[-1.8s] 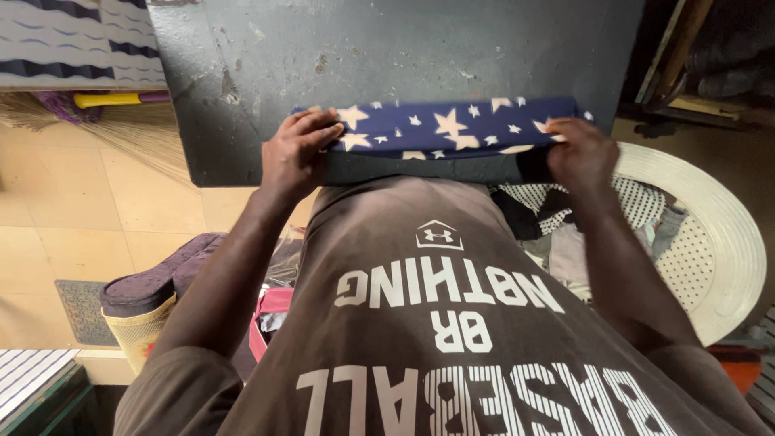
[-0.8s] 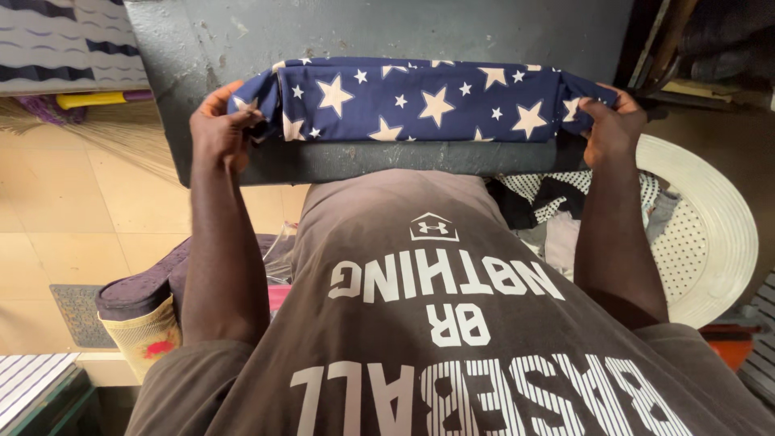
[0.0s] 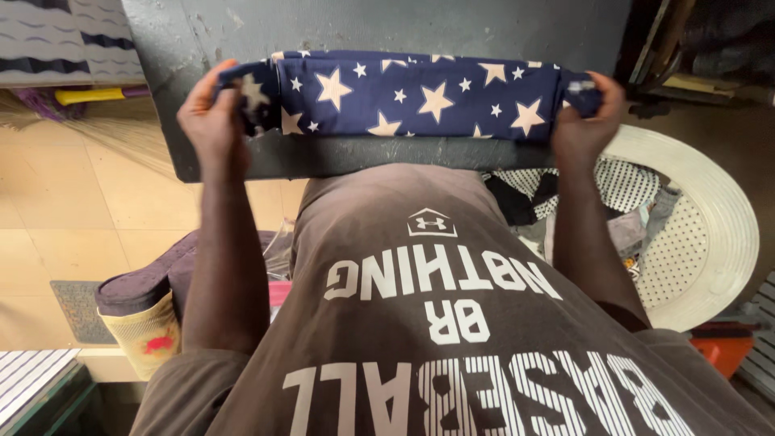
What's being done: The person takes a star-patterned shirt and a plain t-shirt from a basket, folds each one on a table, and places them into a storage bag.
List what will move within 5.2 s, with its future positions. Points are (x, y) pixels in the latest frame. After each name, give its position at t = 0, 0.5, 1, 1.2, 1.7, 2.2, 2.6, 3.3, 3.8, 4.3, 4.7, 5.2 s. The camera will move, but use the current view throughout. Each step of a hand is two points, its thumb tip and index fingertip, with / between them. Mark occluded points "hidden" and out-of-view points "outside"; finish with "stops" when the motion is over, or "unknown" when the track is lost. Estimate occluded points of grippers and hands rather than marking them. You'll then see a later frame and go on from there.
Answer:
left hand: (239, 87)/(233, 65) (312, 102)/(292, 69) (303, 105)/(276, 103) (305, 100)/(281, 101) (302, 102)/(292, 104) (294, 99)/(286, 102) (295, 99)/(285, 101) (303, 99)/(293, 102) (303, 103)/(289, 103) (380, 112)/(349, 66) (394, 117)/(368, 62) (410, 123)/(388, 67)
right hand: (565, 113)/(584, 80) (516, 103)/(553, 69) (532, 112)/(552, 105) (560, 93)/(559, 87) (581, 109)/(587, 95) (596, 104)/(590, 99) (567, 95)/(581, 90) (524, 117)/(536, 88) (533, 111)/(554, 105) (451, 110)/(474, 71) (459, 114)/(473, 73) (429, 123)/(436, 81)

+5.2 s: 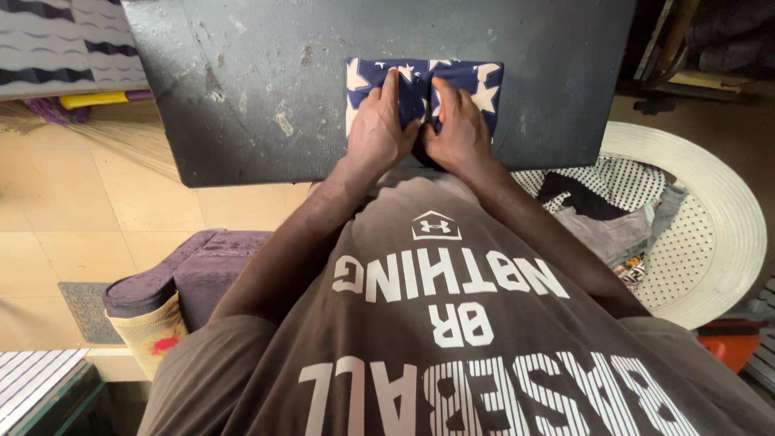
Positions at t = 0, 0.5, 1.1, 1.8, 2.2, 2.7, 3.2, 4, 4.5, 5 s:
navy star-patterned shirt: (425, 94) (422, 97) (426, 104) (424, 109) (430, 149) (387, 177) (395, 280) (367, 400) (355, 391) (366, 402)
left hand: (415, 121)/(393, 65) (415, 109)/(409, 57) (376, 103)/(347, 93) (415, 120)/(408, 89) (420, 152)/(412, 121) (361, 178)/(367, 149) (384, 292)/(389, 266) (358, 375)/(373, 359) (349, 361)/(357, 352) (363, 370)/(369, 357)
right hand: (434, 122)/(441, 79) (427, 99)/(441, 51) (482, 109)/(509, 88) (476, 107)/(488, 75) (434, 131)/(450, 109) (389, 193)/(424, 154) (407, 277)/(438, 270) (362, 382)/(370, 377) (337, 373)/(345, 362) (346, 385)/(353, 373)

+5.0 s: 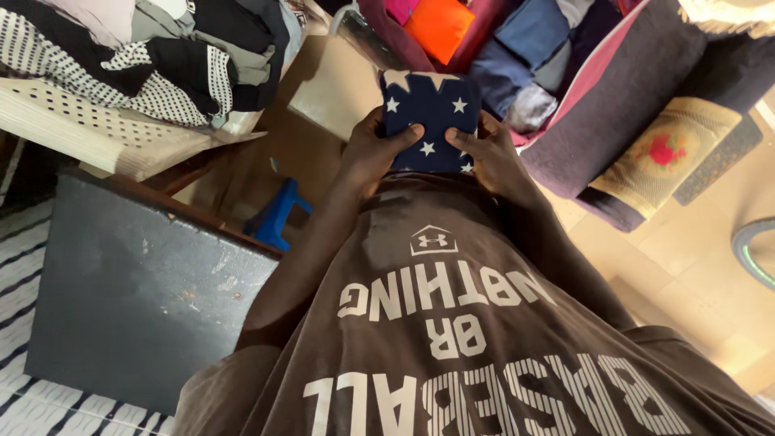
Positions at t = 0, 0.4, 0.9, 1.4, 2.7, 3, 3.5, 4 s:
navy star-patterned shirt: (430, 121) outside outside outside outside outside hidden hidden
plain pale pink t-shirt: (99, 17) (99, 17) (99, 17) (99, 17) (99, 17) (99, 17) (99, 17) outside
left hand: (420, 128)/(413, 112) (398, 14)/(385, 13) outside outside (153, 151)/(160, 139) (134, 144)/(142, 133) (123, 99)/(133, 92) (131, 114)/(144, 105)
right hand: (451, 131)/(446, 112) (468, 17)/(462, 8) outside outside (245, 96)/(247, 91) (166, 20)/(170, 18) outside outside

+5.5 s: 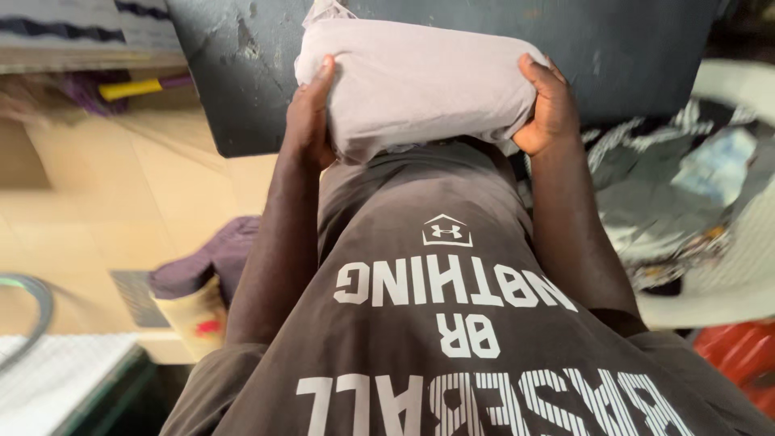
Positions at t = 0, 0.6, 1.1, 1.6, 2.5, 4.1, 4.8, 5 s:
plain pale pink t-shirt: (421, 87) (428, 8) (425, 15) (410, 29) (431, 67) (414, 25) (413, 4) (421, 35)
left hand: (326, 60)/(347, 62) (235, 39)/(220, 14) (280, 64)/(268, 63) (377, 76)/(387, 54) (337, 119)/(317, 107) (356, 9)/outside (309, 89)/(291, 59) (299, 114)/(302, 95)
right hand: (530, 57)/(510, 44) outside (560, 48)/(593, 11) (458, 39)/outside (532, 81)/(536, 51) outside outside (543, 83)/(556, 52)

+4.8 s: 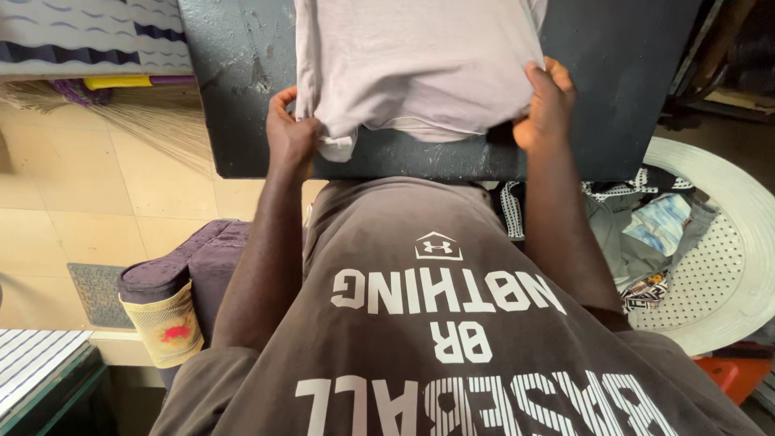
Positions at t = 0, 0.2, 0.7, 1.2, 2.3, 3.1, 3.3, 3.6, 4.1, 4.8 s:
plain pale pink t-shirt: (418, 63) (421, 86) (431, 97) (416, 109) (446, 67) (432, 80) (428, 93) (431, 97) (432, 106) (436, 77)
left hand: (316, 123)/(302, 94) (302, 141)/(307, 125) (316, 113)/(321, 105) (309, 132)/(288, 109) (344, 26)/(329, 7) (309, 125)/(294, 118) (311, 158)/(300, 153) (318, 182)/(323, 160) (324, 185)/(320, 177) (329, 120)/(321, 105)
right hand: (528, 67)/(535, 58) (522, 142)/(534, 117) (535, 137)/(545, 108) (535, 126)/(556, 101) (570, 34)/outside (546, 144)/(561, 120) (550, 163)/(554, 133) (552, 175)/(548, 150) (553, 183)/(551, 173) (551, 118)/(557, 108)

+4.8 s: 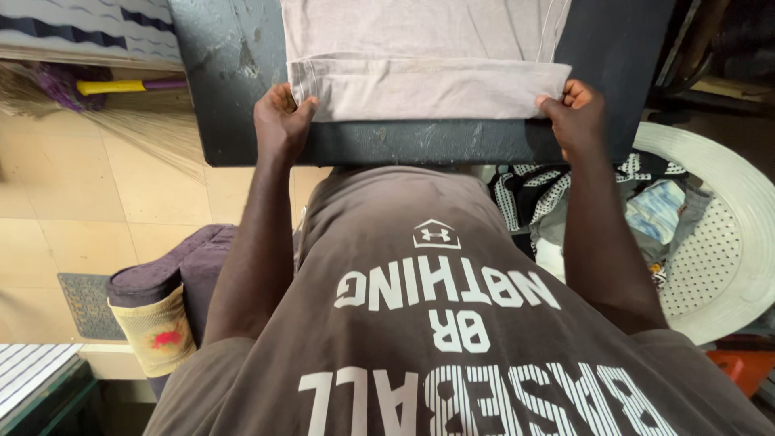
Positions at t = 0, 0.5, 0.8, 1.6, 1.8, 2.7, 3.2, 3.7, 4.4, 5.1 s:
plain pale pink t-shirt: (424, 61) (425, 64) (423, 58) (413, 76) (415, 72) (413, 73) (417, 80) stops
left hand: (316, 101)/(308, 87) (288, 96)/(294, 89) (271, 83)/(277, 68) (296, 119)/(287, 120) (277, 108)/(279, 110) (371, 150)/(343, 93) (368, 146)/(312, 92) (360, 142)/(308, 87) (361, 152)/(310, 91) (363, 157)/(308, 91)
right hand: (540, 98)/(546, 87) (565, 97)/(571, 89) (576, 71)/(584, 63) (551, 94)/(557, 95) (554, 91)/(560, 92) (474, 124)/(496, 80) (484, 124)/(513, 81) (480, 134)/(519, 85) (478, 145)/(523, 84) (479, 142)/(522, 84)

